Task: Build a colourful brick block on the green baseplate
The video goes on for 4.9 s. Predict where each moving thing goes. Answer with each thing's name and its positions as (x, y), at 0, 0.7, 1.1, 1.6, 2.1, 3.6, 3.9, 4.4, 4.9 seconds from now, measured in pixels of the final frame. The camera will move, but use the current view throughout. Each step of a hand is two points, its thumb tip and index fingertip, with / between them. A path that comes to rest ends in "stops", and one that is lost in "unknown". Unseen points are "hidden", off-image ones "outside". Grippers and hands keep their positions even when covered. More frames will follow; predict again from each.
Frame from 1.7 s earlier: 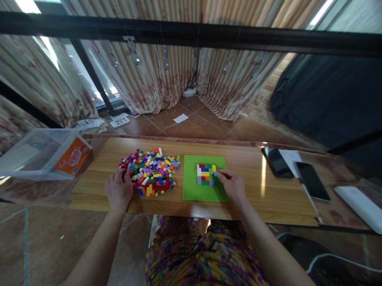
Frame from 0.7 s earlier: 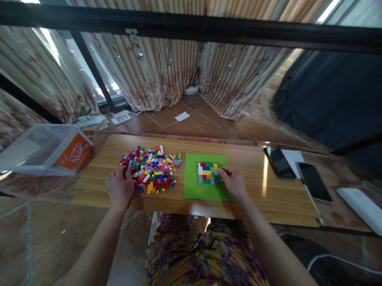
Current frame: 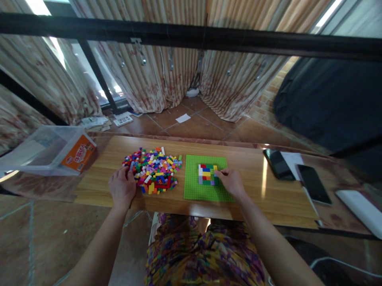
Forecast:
small green brick: hidden hidden hidden hidden (170, 177) (213, 166) stops
right hand: (215, 169)/(217, 176) (188, 188)/(185, 188) (172, 189)/(169, 188) (170, 182)/(167, 181) (167, 178)/(167, 180) (215, 174)/(210, 167) (215, 175)/(207, 165) (217, 176)/(205, 165) (218, 171)/(216, 160)

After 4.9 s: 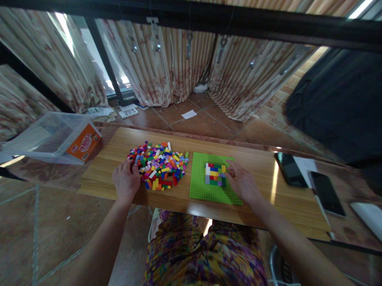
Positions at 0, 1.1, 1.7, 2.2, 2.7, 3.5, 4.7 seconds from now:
left hand: (136, 165)/(135, 162) (135, 164)/(134, 161) (135, 165)/(134, 161) (136, 165)/(135, 162) (135, 165)/(135, 161) (135, 165)/(135, 162) (143, 173)/(136, 165)
right hand: (225, 173)/(224, 161) (220, 173)/(227, 162) (219, 173)/(225, 163) (220, 173)/(225, 163) (219, 173)/(225, 163) (221, 173)/(225, 164) (246, 174)/(244, 168)

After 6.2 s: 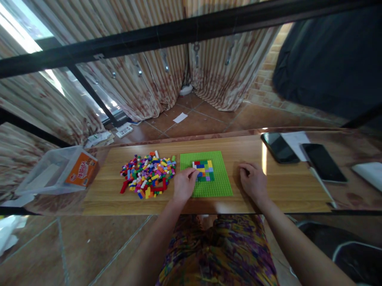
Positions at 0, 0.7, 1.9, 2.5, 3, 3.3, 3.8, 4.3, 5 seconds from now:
long red brick: (158, 189) (158, 189) (158, 189) (158, 189) (158, 189) (158, 189) (158, 190) (157, 191) (176, 182)
left hand: (197, 171)/(199, 174) (195, 176)/(193, 170) (207, 189)/(199, 175) (206, 188)/(200, 174) (206, 188)/(201, 175) (205, 188)/(201, 175) (182, 194)/(179, 181) (166, 190)/(163, 189) (172, 186)/(174, 186)

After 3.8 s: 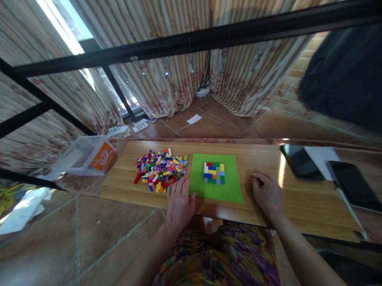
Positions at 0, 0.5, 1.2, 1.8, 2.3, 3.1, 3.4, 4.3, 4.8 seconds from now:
long red brick: (169, 185) (168, 186) (187, 180) (214, 191) (219, 180) (219, 175) stops
left hand: (192, 193)/(190, 180) (176, 187)/(173, 185) (182, 184)/(184, 184) (207, 189)/(209, 191) (210, 177)/(213, 179) (211, 173)/(207, 164) (210, 173)/(207, 165) (192, 182)/(192, 172) (163, 193)/(163, 184)
right hand: (256, 178)/(252, 176) (256, 179)/(253, 177) (256, 178)/(252, 176) (228, 191)/(224, 182) (226, 182)/(222, 181) (223, 175)/(223, 173) (225, 173)/(224, 171) (235, 171)/(235, 171) (233, 179)/(233, 178)

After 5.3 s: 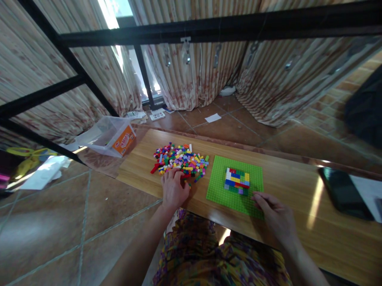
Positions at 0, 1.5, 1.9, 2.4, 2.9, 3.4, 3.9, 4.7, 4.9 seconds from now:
long red brick: (184, 178) (182, 193) (177, 189) (190, 193) (241, 188) stops
small green and yellow brick: hidden (187, 197) (190, 187) stops
left hand: (185, 183)/(185, 177) (184, 197)/(183, 202) (180, 194)/(180, 197) (189, 193)/(190, 202) (221, 189)/(222, 187) (229, 182)/(228, 173) (234, 182)/(229, 171) stops
right hand: (255, 195)/(252, 195) (185, 200)/(185, 190) (189, 181)/(185, 180) (195, 194)/(188, 191) (247, 193)/(243, 192) (249, 188)/(246, 189) (249, 187)/(249, 187) stops

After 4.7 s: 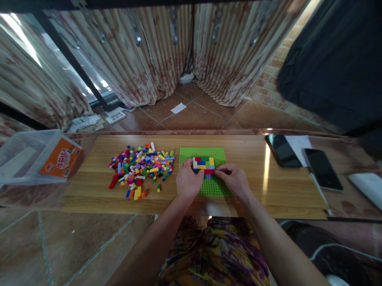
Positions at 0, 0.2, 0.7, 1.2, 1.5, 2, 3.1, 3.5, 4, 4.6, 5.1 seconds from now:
pile of colourful bricks: (141, 166) (141, 166) (141, 166) (141, 166) (141, 166) (143, 167) (143, 165) (143, 165) (143, 165) (149, 167) (149, 169)
left hand: (200, 170)/(194, 161) (200, 171)/(194, 162) (199, 170)/(194, 162) (142, 199)/(136, 189) (139, 201)/(132, 190) (133, 193)/(129, 183) (140, 195)/(140, 185) (133, 195)/(134, 185) stops
right hand: (215, 171)/(216, 172) (215, 171)/(216, 173) (216, 171)/(217, 172) (220, 169)/(219, 169) (176, 194)/(174, 192) (156, 193)/(150, 192) (158, 183)/(152, 182) (150, 190)/(145, 189) (148, 192)/(143, 188) (149, 146)/(146, 144) (144, 152)/(141, 153)

